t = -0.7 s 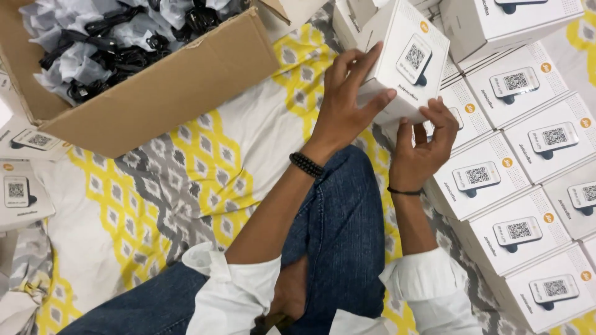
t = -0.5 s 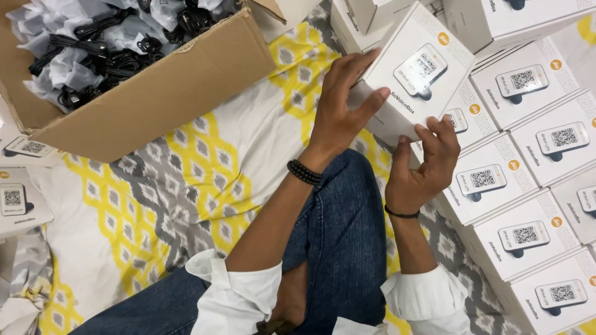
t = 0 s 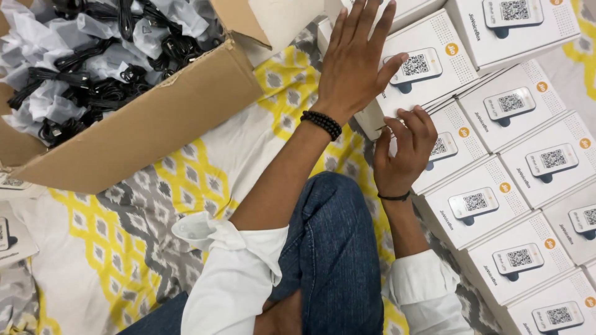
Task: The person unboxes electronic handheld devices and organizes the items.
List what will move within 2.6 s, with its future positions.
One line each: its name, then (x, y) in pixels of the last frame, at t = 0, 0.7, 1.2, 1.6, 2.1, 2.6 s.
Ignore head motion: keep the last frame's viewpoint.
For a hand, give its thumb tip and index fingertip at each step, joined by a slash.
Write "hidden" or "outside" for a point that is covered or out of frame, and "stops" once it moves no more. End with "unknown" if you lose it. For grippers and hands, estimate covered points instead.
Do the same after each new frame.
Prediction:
white device box with QR picture: (410, 73) (409, 77) (376, 74) (376, 74) hidden hidden
left hand: (405, 57)/(390, 7) (406, 63)/(388, 17) (288, 160)/(277, 119) (90, 315)/(70, 288) outside outside
right hand: (387, 132)/(387, 122) (469, 90)/(520, 75) (402, 114)/(441, 80) (98, 269)/(74, 258) outside outside

